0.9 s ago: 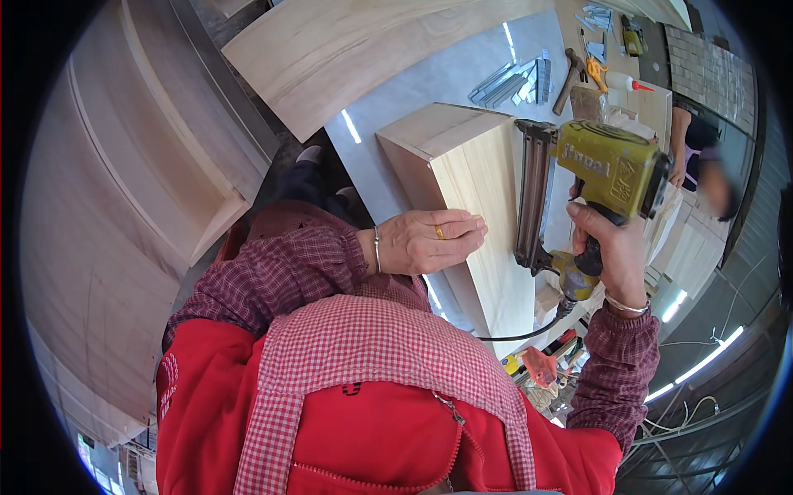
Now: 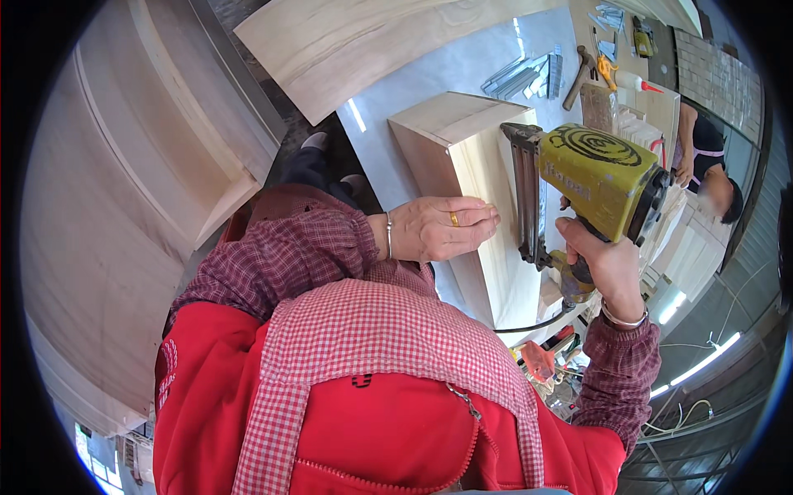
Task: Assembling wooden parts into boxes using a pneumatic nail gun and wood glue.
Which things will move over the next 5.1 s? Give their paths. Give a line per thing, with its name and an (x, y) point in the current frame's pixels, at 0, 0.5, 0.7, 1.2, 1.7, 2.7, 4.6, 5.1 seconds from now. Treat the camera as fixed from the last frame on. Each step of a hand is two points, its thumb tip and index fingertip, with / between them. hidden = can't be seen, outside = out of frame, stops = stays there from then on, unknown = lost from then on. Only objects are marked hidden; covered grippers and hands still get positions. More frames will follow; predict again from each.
yellow-green pneumatic nail gun: (582, 192) (561, 209) (561, 209) (561, 209) (575, 236) (587, 309) (523, 324) (508, 330)
long pale wooden box: (481, 198) (481, 198) (481, 198) (481, 198) (481, 198) (481, 198) (481, 198) (459, 187)
left hand: (471, 230)/(492, 230) (463, 244)/(480, 238) (465, 242)/(483, 237) (468, 240)/(482, 236) (462, 213)/(477, 200) (534, 200)/(543, 172) (594, 285)/(598, 274) (534, 203)/(526, 165)
right hand: (560, 231)/(568, 216) (538, 264)/(547, 231) (537, 265)/(546, 230) (536, 267)/(543, 233) (546, 275)/(552, 268) (565, 323)/(562, 327) (515, 330)/(525, 330) (501, 333)/(509, 333)

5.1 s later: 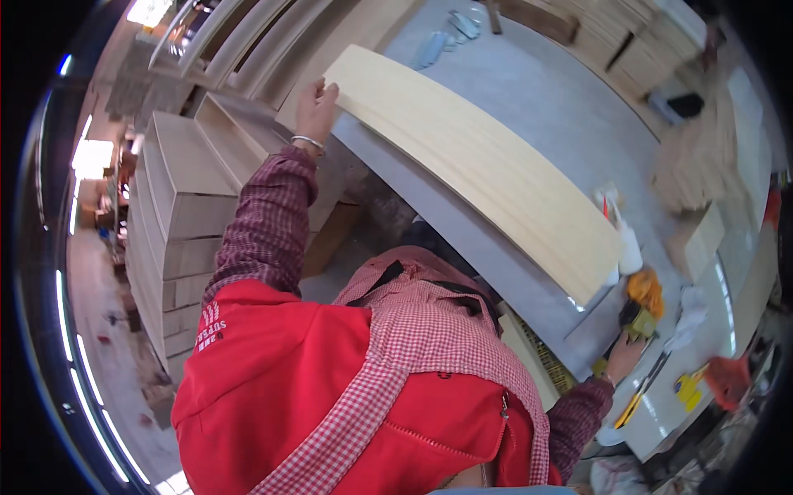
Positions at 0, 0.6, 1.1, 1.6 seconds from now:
long pale wooden box: (486, 167) (511, 170) (547, 156) (497, 134)
left hand: (331, 85)/(326, 79) (327, 107)/(328, 98) (345, 106)/(343, 92) (336, 110)/(332, 90)
right hand: (622, 331)/(641, 334) (588, 287)/(583, 297) (579, 293)/(577, 297) (449, 78)/(468, 68)

